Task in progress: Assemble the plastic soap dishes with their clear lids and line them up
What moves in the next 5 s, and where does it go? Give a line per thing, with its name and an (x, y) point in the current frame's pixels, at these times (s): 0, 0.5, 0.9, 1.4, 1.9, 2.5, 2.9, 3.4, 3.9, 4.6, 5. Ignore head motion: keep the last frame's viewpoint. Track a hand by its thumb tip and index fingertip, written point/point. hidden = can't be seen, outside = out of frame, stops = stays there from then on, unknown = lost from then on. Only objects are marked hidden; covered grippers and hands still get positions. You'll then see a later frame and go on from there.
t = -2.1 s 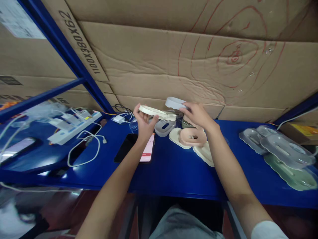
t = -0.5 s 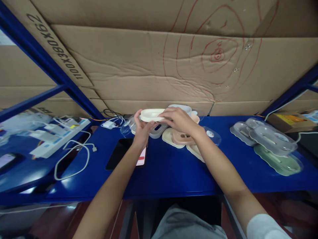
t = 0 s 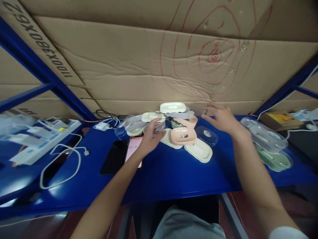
grey soap dish insert: (266, 137) (257, 132) (176, 134) (158, 123) (159, 119) (171, 103) (216, 119) stops
clear plastic lid: (267, 133) (258, 128) (177, 130) hidden hidden hidden hidden hidden hidden hidden hidden
cream soap dish base: hidden hidden hidden (160, 129) (158, 126) (156, 119) (155, 115) (172, 91) (171, 103) stops
green soap dish insert: (273, 159) (273, 159) (273, 159) (273, 159) (273, 159) (273, 159) (273, 159) (273, 159) (273, 159) (267, 154) (250, 156)
clear plastic lid: (275, 157) (275, 157) (275, 157) (275, 157) (275, 157) (275, 157) (275, 157) (275, 157) (275, 157) (268, 150) (255, 153)
left hand: (165, 130)/(161, 119) (173, 137)/(173, 134) (172, 146)/(166, 116) (154, 124)/(152, 114) (158, 128)/(151, 111) (153, 122)/(147, 114) (144, 121)/(142, 108) (159, 126)/(160, 117) (165, 129)/(166, 124) (169, 133)/(170, 130) (180, 143)/(181, 135)
right hand: (202, 116)/(200, 109) (254, 134)/(259, 123) (179, 145)/(174, 122) (170, 112)/(167, 101) (159, 119)/(155, 119) (174, 103)/(171, 98) (164, 117)/(157, 116) (180, 98)/(174, 94) (178, 107)/(176, 96) (258, 149)/(263, 140) (244, 160)/(250, 139)

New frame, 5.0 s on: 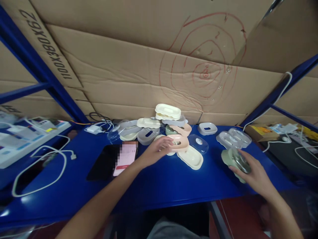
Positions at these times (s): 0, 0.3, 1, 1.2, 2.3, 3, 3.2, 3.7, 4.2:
green soap dish insert: (236, 163) (174, 149) (162, 134) (160, 132) (158, 113) stops
clear plastic lid: (239, 160) (177, 147) hidden hidden hidden hidden hidden hidden hidden
cream soap dish base: hidden hidden (162, 140) (161, 138) (155, 126) (143, 115) (134, 122) stops
left hand: (173, 149)/(174, 141) (171, 161)/(171, 133) (156, 134)/(154, 124) (154, 133)/(153, 123) (145, 127)/(147, 117) (156, 131)/(157, 126) (145, 125)/(137, 118) (142, 127)/(138, 122) (153, 133)/(153, 131)
right hand: (231, 167)/(236, 148) (173, 166)/(171, 134) (167, 119)/(165, 106) (164, 143)/(159, 134) (161, 130)/(156, 128) (193, 115)/(191, 111) (203, 123)/(202, 121) (209, 131)/(209, 129) (220, 133)/(223, 130)

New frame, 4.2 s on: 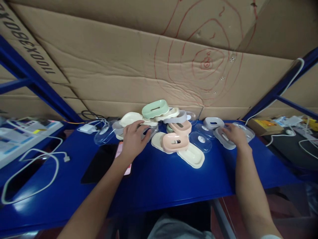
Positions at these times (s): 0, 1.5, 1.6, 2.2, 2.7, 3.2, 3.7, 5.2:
grey soap dish insert: (224, 137) (200, 125) stops
clear plastic lid: (225, 135) (235, 142) stops
grey soap dish insert: (246, 133) (246, 133) (246, 133) (246, 133) (230, 124) (203, 118) stops
clear plastic lid: (246, 130) (240, 127) (238, 125) (207, 118) hidden hidden hidden hidden
pink soap dish insert: (176, 141) (176, 141) (176, 141) (176, 141) (176, 141) (176, 141) (176, 141) (174, 153)
cream soap dish base: (191, 155) (191, 155) (191, 155) (191, 155) (191, 155) (191, 155) (191, 155) (168, 174)
left hand: (150, 130)/(150, 129) (155, 137)/(156, 136) (155, 137)/(157, 136) (156, 138)/(158, 138) (157, 139)/(159, 139) (158, 140)/(159, 140) (156, 138)/(157, 140) (162, 180)/(164, 170)
right hand: (221, 129)/(225, 125) (237, 128)/(242, 125) (235, 128)/(241, 125) (208, 125)/(209, 114) (224, 127)/(228, 125) (206, 124)/(205, 120) (230, 117)/(226, 116) (179, 166)/(175, 161)

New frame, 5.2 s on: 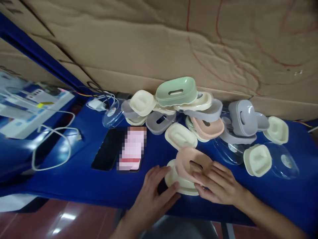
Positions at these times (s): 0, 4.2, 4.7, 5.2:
cream soap dish base: (180, 181) hidden hidden (190, 178)
clear plastic lid: (114, 114) hidden hidden (185, 157)
right hand: (198, 184)/(193, 176) (208, 126)/(213, 116) (197, 134)/(198, 124) (205, 187)/(203, 169)

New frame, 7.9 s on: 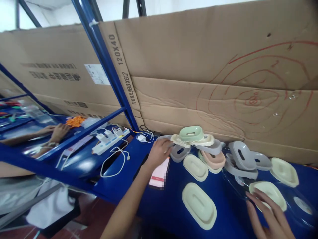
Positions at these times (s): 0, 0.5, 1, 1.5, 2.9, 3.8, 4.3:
cream soap dish base: (199, 205) (199, 205) (199, 205) (199, 205) (200, 213) (204, 219) (203, 217)
grey soap dish insert: (242, 155) (242, 155) (242, 155) (242, 155) (239, 149) (203, 205) (202, 203)
left hand: (171, 149)/(174, 144) (165, 147)/(167, 142) (181, 160)/(184, 156) (179, 159)/(183, 158) (195, 233)/(204, 214) (199, 218)/(204, 212) (195, 215)/(204, 212)

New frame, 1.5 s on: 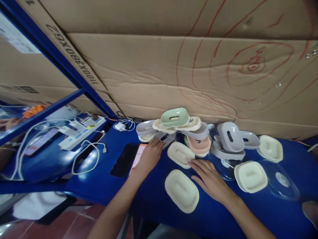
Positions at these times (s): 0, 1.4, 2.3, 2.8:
cream soap dish base: (182, 191) (183, 199) (184, 209) (182, 207)
grey soap dish insert: (231, 137) (228, 132) (186, 191) (184, 190)
left hand: (162, 147)/(167, 145) (177, 217)/(186, 201) (179, 208)/(185, 201) (175, 205)/(185, 202)
right hand: (194, 175)/(188, 164) (214, 140)/(218, 130) (194, 214)/(185, 207) (194, 215)/(184, 205)

